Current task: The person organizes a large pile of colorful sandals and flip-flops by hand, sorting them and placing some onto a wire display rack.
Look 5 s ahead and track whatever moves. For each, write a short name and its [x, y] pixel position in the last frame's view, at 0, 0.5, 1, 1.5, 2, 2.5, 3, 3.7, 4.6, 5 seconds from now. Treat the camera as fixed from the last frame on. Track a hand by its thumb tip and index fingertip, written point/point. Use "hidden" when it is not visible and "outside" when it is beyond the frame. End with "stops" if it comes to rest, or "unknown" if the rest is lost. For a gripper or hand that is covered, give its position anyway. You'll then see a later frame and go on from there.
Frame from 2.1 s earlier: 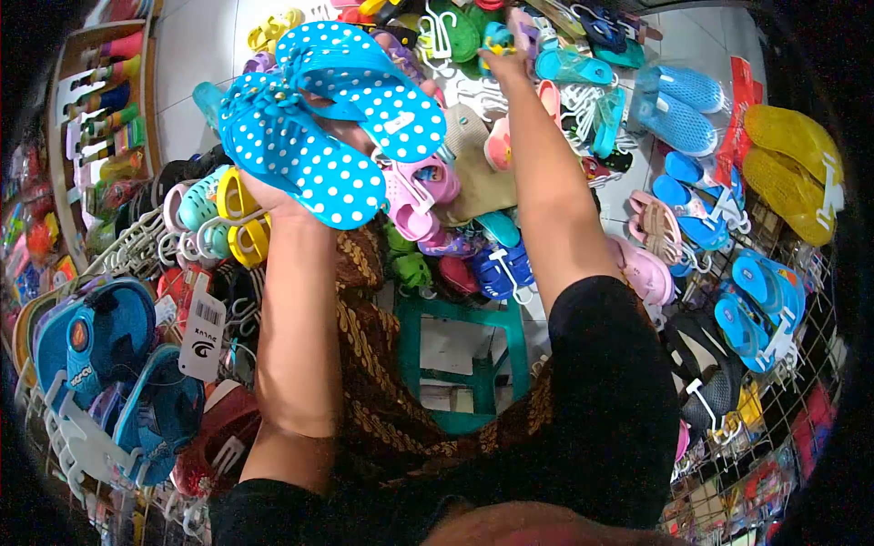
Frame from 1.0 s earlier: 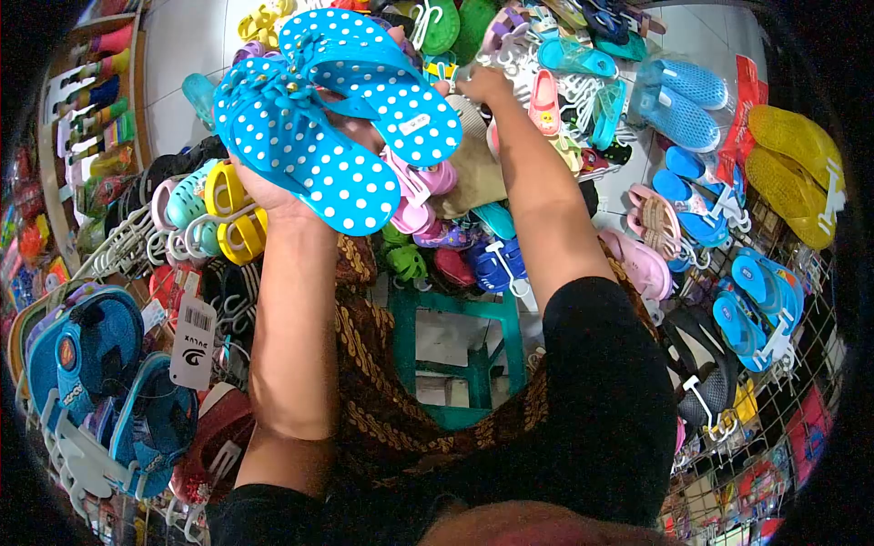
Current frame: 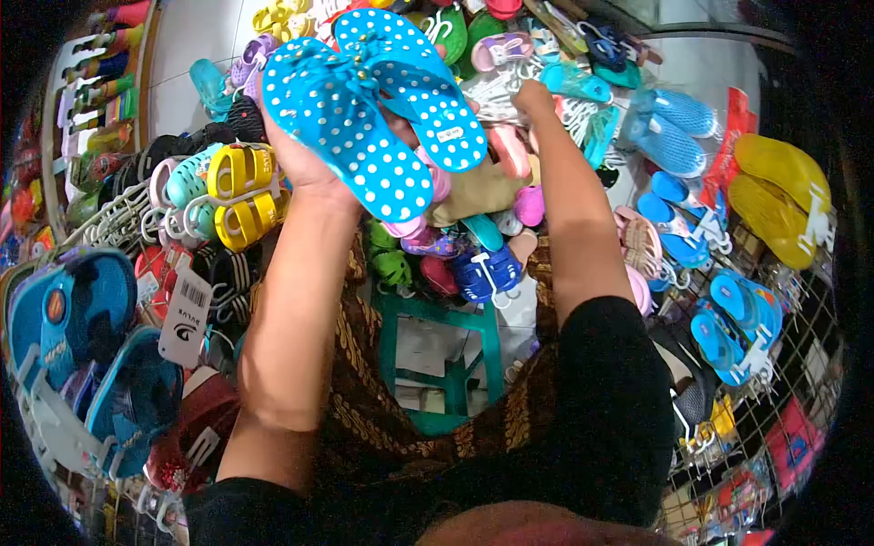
blue polka-dot flip-flops: [374, 109] [428, 119] [514, 179] [545, 217] [553, 227] [533, 215] [545, 200] [563, 186] [589, 214] [586, 208]
white plastic sandal hanger: [503, 96] [625, 184] [634, 136] [619, 142] [618, 142] [606, 142] [631, 141] [623, 159] [618, 179] [619, 170]
left hand: [277, 68]/[365, 29] [346, 48]/[433, 15] [490, 78]/[563, 105] [537, 117]/[602, 158] [523, 109]/[614, 162] [525, 116]/[577, 153] [534, 145]/[560, 164] [528, 113]/[545, 123] [584, 185]/[577, 183] [570, 178]/[567, 168]
right hand: [515, 95]/[524, 93] [654, 212]/[642, 183] [650, 153]/[639, 131] [641, 163]/[628, 143] [642, 162]/[627, 150] [628, 159]/[618, 150] [647, 146]/[645, 135] [645, 142]/[628, 135] [634, 162]/[621, 163] [644, 159]/[629, 150]

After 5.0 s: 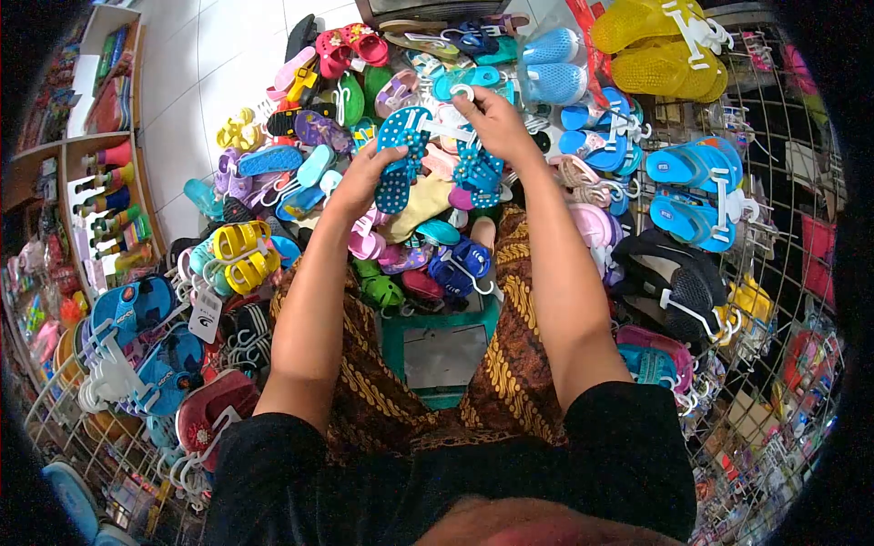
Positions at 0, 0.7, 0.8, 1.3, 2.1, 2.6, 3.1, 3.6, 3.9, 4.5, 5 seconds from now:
blue polka-dot flip-flops: [437, 161] [447, 117] [445, 118] [431, 178] [440, 170] [427, 184] [440, 154] [454, 113] [448, 119] [417, 138] [424, 139]
white plastic sandal hanger: [448, 123] [457, 101] [458, 102] [442, 147] [423, 121] [436, 145] [437, 128] [460, 94] [459, 105] [435, 124] [439, 123]
left hand: [403, 148]/[410, 144] [395, 143]/[397, 145] [393, 142]/[395, 143] [418, 162]/[417, 156] [401, 137]/[410, 152] [416, 157]/[417, 167] [406, 152]/[399, 137] [407, 152]/[405, 144] [407, 152]/[405, 145] [391, 133]/[391, 133] [389, 131]/[391, 132]
right hand: [452, 103]/[455, 105] [465, 99]/[476, 98] [463, 104]/[473, 102] [440, 126]/[442, 130] [453, 114]/[450, 109] [446, 130]/[442, 123] [448, 127]/[452, 119] [474, 100]/[481, 97] [465, 101]/[471, 102] [455, 102]/[448, 109] [453, 108]/[455, 114]

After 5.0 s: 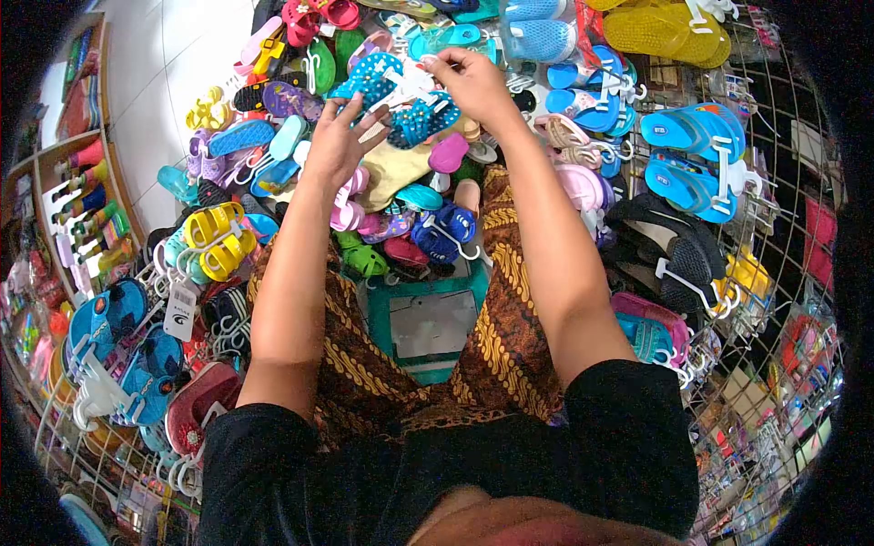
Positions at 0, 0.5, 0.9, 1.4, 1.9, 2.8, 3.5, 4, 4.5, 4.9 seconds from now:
blue polka-dot flip-flops: [396, 101] [405, 98] [431, 83] [443, 69] [628, 276] [586, 385] [592, 415] [601, 420] [630, 446] [670, 287]
white plastic sandal hanger: [412, 83] [412, 78] [439, 62] [469, 56] [685, 328] [610, 415] [622, 461] [630, 463] [651, 483] [727, 321]
left hand: [357, 95]/[360, 96] [353, 104]/[355, 106] [357, 105]/[366, 107] [385, 99]/[399, 104] [416, 106]/[422, 112] [466, 156]/[462, 165] [630, 402]/[616, 396] [604, 457]/[614, 431] [614, 412]/[627, 394] [592, 245]/[589, 220]
right hand: [427, 66]/[430, 72] [417, 88]/[430, 83] [447, 71]/[455, 68] [490, 67]/[498, 61] [710, 372]/[713, 354] [620, 441]/[620, 432] [637, 480]/[639, 473] [645, 482]/[649, 474] [670, 503]/[671, 494] [767, 342]/[763, 320]

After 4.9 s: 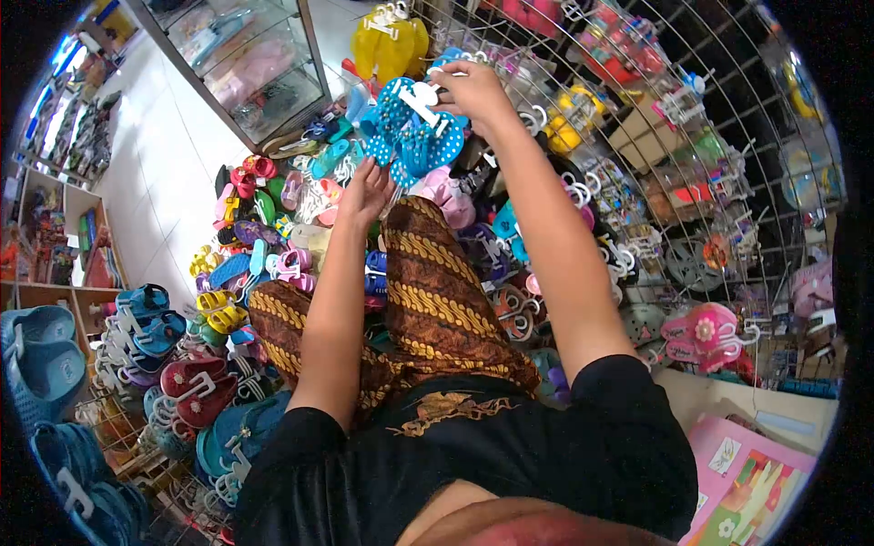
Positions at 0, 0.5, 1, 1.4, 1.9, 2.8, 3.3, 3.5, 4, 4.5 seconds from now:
blue polka-dot flip-flops: [412, 134] [430, 103] [445, 97] stops
white plastic sandal hanger: [423, 101] [439, 75] [452, 74] stops
turquoise sandal: hidden hidden hidden hidden hidden [345, 157] [345, 159] [331, 160] [263, 200] [278, 222]
turquoise sandal: [329, 158] [329, 158] [329, 158] [329, 158] [329, 158] [329, 158] [329, 158] [323, 154] [262, 179] [256, 199]
left hand: [369, 160]/[370, 156] [395, 129]/[395, 130] [364, 170]/[372, 171] [323, 185]/[331, 183] [293, 195]/[302, 192] [265, 209]/[274, 208] [275, 207]/[284, 209] [274, 206]/[283, 207] [273, 221]/[273, 217] [267, 219]/[273, 219]
right hand: [432, 71]/[434, 74] [439, 53]/[442, 53] [455, 56]/[463, 54] [452, 22]/[464, 21] [390, 232]/[398, 207] [351, 183]/[363, 186] [334, 176]/[339, 168] [304, 173]/[313, 167] [256, 213]/[258, 206] [377, 166]/[395, 163]

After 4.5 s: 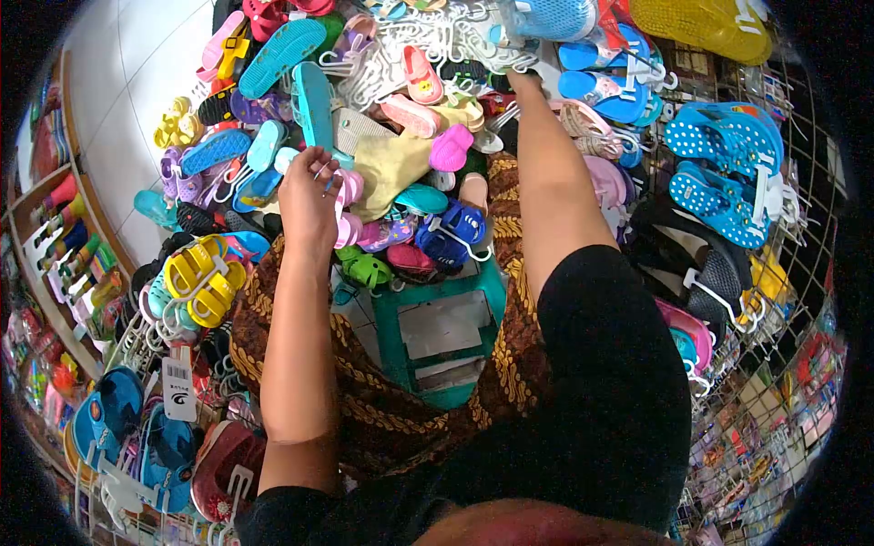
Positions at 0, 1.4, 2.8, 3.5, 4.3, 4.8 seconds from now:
navy blue sandals on hanger: outside outside outside outside outside [405, 37]
bunch of white plastic hangers: hidden hidden [476, 62] [474, 42] outside [411, 16]
pink and red child's shoe: [421, 75] [324, 91] [361, 65] stops
left hand: [307, 153]/[319, 150] [320, 152]/[332, 150] [333, 146]/[345, 145] [320, 152]/[333, 153] [288, 132]/[309, 130] [292, 127]/[311, 126]
right hand: [502, 65]/[525, 71] [326, 66]/[323, 52] [464, 80]/[478, 77] [464, 59]/[486, 36] outside [396, 31]/[399, 6]

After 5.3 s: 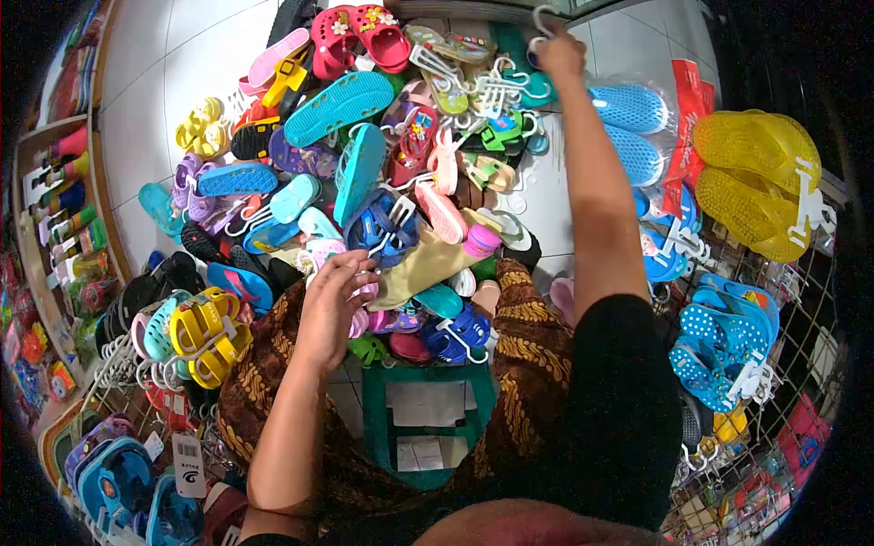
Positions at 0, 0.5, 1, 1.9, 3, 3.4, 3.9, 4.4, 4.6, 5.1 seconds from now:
pair of teal-green slides: [523, 71] [529, 66] [470, 139] [361, 173] [383, 201] [383, 201] [418, 170] [416, 139] [412, 219] [422, 355]
small lilac sandal: [541, 52] [519, 69] [396, 213] [336, 256] [349, 243] [349, 243] hidden hidden hidden hidden
bunch of white plastic hangers: [542, 33] [536, 83] [429, 249] [369, 171] [413, 316] [406, 328] [426, 352] [439, 320] [458, 323] [508, 335]
left hand: [352, 262]/[364, 256] [358, 256]/[370, 251] [365, 275]/[378, 268] [370, 274]/[381, 265] [415, 331]/[415, 341] [400, 305]/[381, 323] [392, 210]/[404, 159] [402, 153]/[374, 155] [389, 224]/[395, 212] [322, 302]/[387, 295]
right hand: [529, 44]/[547, 25] [514, 84]/[524, 73] [425, 270]/[412, 242] [364, 198]/[369, 152] [440, 279]/[451, 279] [439, 288]/[450, 286] [452, 311]/[442, 302] [456, 275]/[452, 265] [491, 249]/[459, 260] [559, 246]/[514, 260]

